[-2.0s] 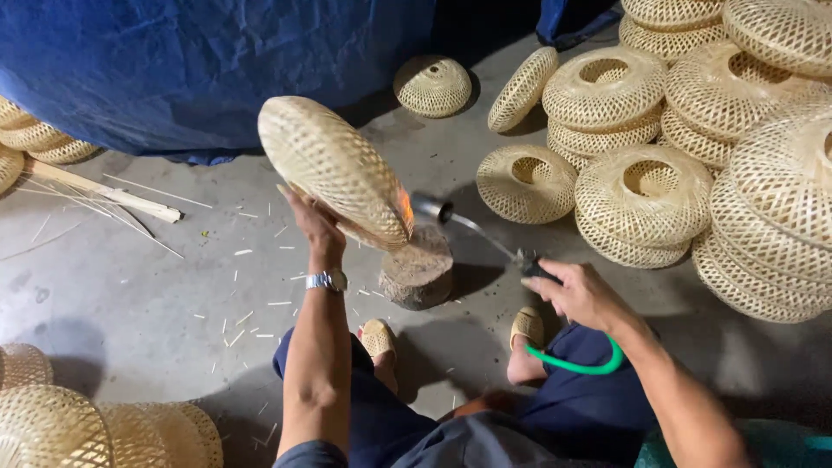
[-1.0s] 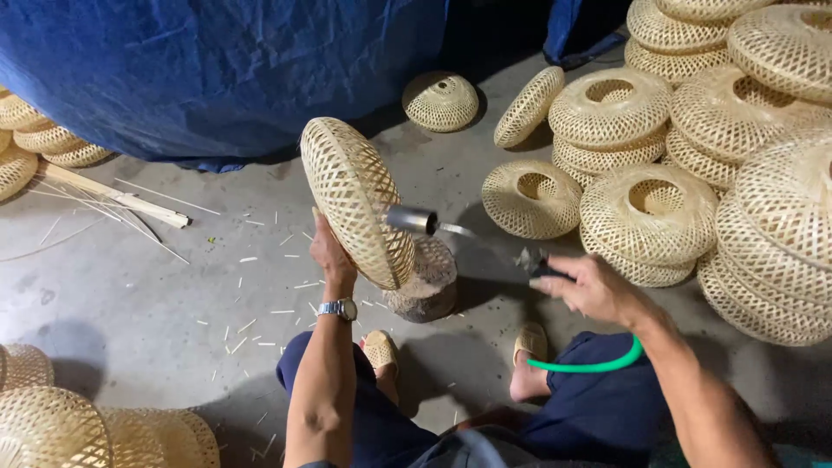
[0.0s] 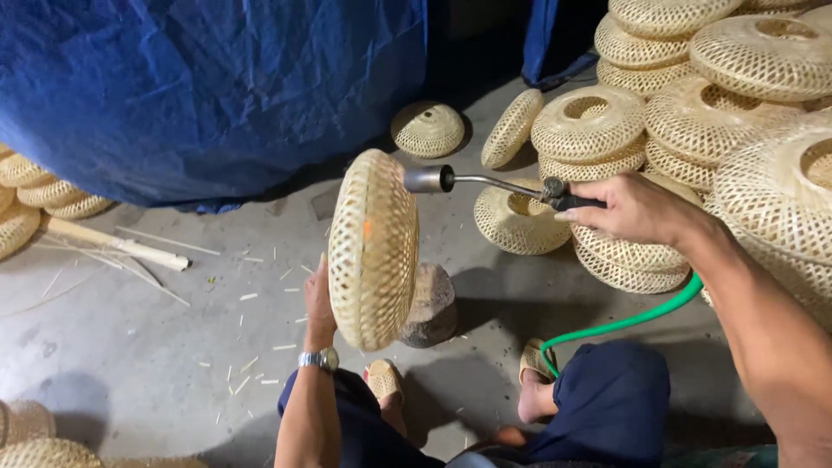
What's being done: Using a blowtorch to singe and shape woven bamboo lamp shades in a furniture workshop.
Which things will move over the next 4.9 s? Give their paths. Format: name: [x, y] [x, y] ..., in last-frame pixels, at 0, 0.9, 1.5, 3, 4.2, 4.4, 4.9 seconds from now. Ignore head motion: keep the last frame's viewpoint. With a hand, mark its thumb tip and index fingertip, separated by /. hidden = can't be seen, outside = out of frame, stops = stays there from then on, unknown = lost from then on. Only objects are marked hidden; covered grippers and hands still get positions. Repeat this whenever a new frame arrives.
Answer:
woven bamboo lamp shade: [373, 250] [359, 237] [336, 228] [369, 232] [359, 260] [359, 257] [372, 257]
blowtorch with green hose: [503, 183] [519, 162] [509, 152] [442, 186] [553, 154] [543, 155] [493, 175]
left hand: [323, 259]/[348, 262] [363, 268]/[345, 277] [369, 273]/[348, 279] [411, 286]/[388, 279] [314, 271]/[333, 267] [317, 268]/[335, 264] [336, 296]/[355, 288]
right hand: [565, 218]/[563, 212] [577, 190]/[576, 173] [568, 186]/[565, 168] [495, 210]/[495, 178] [628, 187]/[617, 180] [609, 189]/[603, 192] [576, 200]/[567, 191]

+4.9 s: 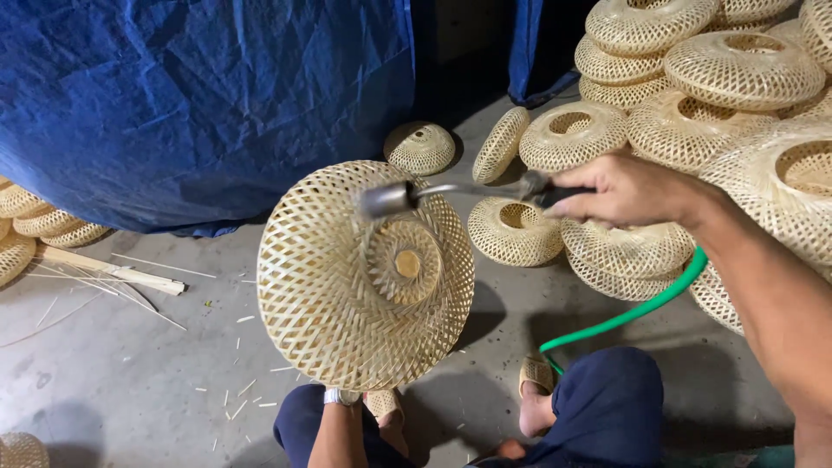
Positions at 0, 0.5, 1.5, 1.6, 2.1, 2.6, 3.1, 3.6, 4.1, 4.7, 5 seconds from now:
woven bamboo lamp shade: [365, 274] [354, 281] [303, 239] [306, 239] [324, 246] [325, 245] [279, 228] [300, 232] [329, 251] [359, 263] [359, 279]
blowtorch with green hose: [478, 190] [496, 173] [503, 227] [494, 246] [448, 215] [430, 229] [471, 287] [437, 240] [438, 201] [454, 168] [476, 170]
left hand: [331, 314]/[349, 306] [321, 337]/[341, 325] [313, 344]/[334, 328] [309, 343]/[331, 327] [294, 332]/[316, 314] [290, 330]/[312, 309] [270, 282]/[289, 263] [270, 281]/[285, 263] [299, 281]/[295, 261] [336, 284]/[324, 268] [316, 287]/[334, 275]
right hand: [558, 210]/[549, 202] [563, 194]/[555, 187] [566, 260]/[561, 242] [557, 270]/[549, 249] [516, 240]/[512, 227] [504, 246]/[494, 238] [525, 331]/[515, 305] [500, 273]/[498, 242] [500, 222]/[492, 188] [511, 182]/[511, 164] [527, 181]/[545, 184]

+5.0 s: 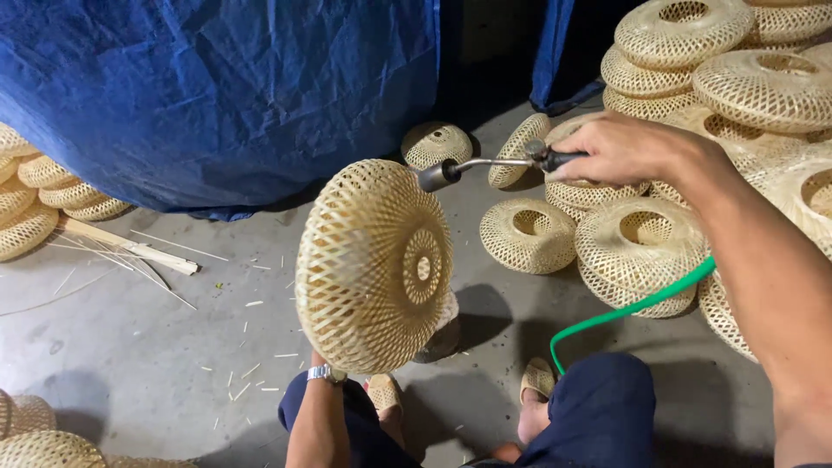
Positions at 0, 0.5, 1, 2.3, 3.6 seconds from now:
woven bamboo lamp shade: [374, 266] [349, 262] [349, 252] [311, 264] [292, 308]
blowtorch with green hose: [502, 161] [514, 156] [478, 170] [425, 214] [371, 213]
left hand: [332, 271]/[350, 262] [332, 281]/[351, 269] [331, 282]/[348, 268] [278, 288]/[293, 263] [244, 360]/[277, 345]
right hand: [553, 175]/[571, 179] [572, 170]/[589, 174] [535, 188]/[537, 192] [487, 219]/[481, 199] [427, 233]/[419, 204]

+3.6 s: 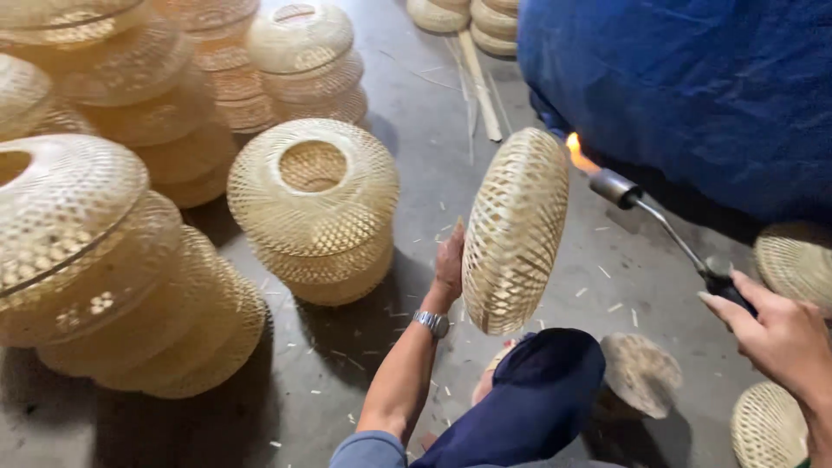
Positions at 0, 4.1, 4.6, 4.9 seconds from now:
woven bamboo lamp shade: [515, 231] outside stops
left hand: [457, 228]/[478, 241] [215, 167]/[163, 131] [426, 321]/[421, 314] [435, 329]/[436, 340]

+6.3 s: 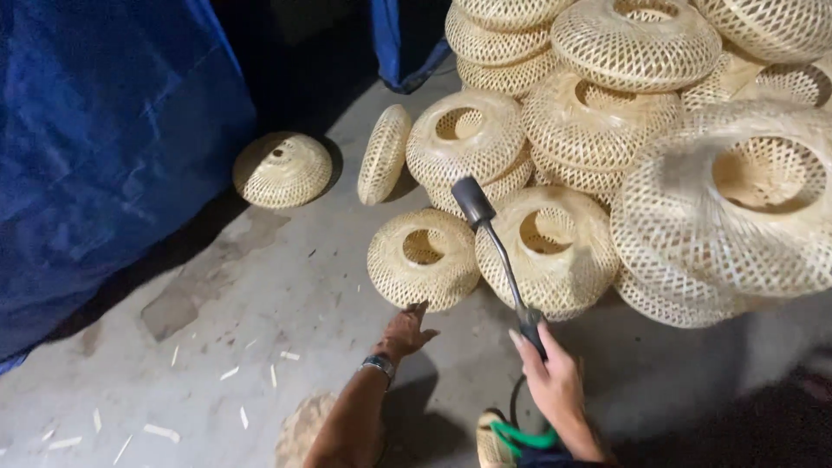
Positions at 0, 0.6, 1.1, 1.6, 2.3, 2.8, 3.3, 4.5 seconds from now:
blowtorch with green hose: [504, 263] [540, 262] [530, 278] [492, 257] [401, 422] [353, 395] [285, 415] [438, 412]
woven bamboo lamp shade: [422, 259] [416, 247] [420, 277] [366, 320] [306, 448] outside outside [297, 463]
left hand: [437, 335]/[424, 302] [441, 284]/[430, 249] [434, 320]/[428, 291] [410, 387]/[384, 336] outside/[321, 438] outside/[318, 451] outside outside
right hand: [522, 344]/[526, 327] [567, 350]/[563, 329] [547, 362]/[562, 337] [511, 324]/[522, 310] [450, 459]/[465, 434] [385, 421]/[410, 407] [324, 430]/[347, 413] [486, 433]/[494, 412]

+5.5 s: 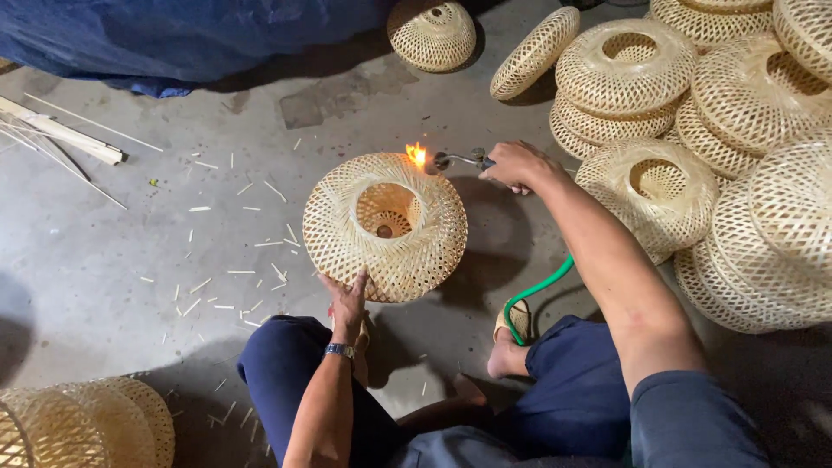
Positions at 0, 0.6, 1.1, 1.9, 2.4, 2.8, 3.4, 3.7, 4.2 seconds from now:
blowtorch with green hose: [462, 159] [495, 234] [464, 247] [394, 276] [365, 227] [399, 193] [398, 235] [393, 237] [400, 237]
woven bamboo lamp shade: [385, 226] [376, 225] [376, 231] [379, 233] [379, 242] [366, 251] stops
left hand: [364, 273]/[321, 276] [358, 266]/[314, 267] [348, 277]/[308, 268] [301, 280]/[312, 280] [361, 276]/[341, 275] [397, 280]/[377, 257] [397, 279]/[384, 243] stops
right hand: [481, 177]/[499, 184] [534, 260]/[544, 254] [504, 280]/[508, 256] [442, 299]/[445, 273] [398, 239]/[412, 227] [429, 222]/[439, 212] [416, 266]/[419, 263] [409, 269]/[415, 264] [410, 270]/[415, 268]

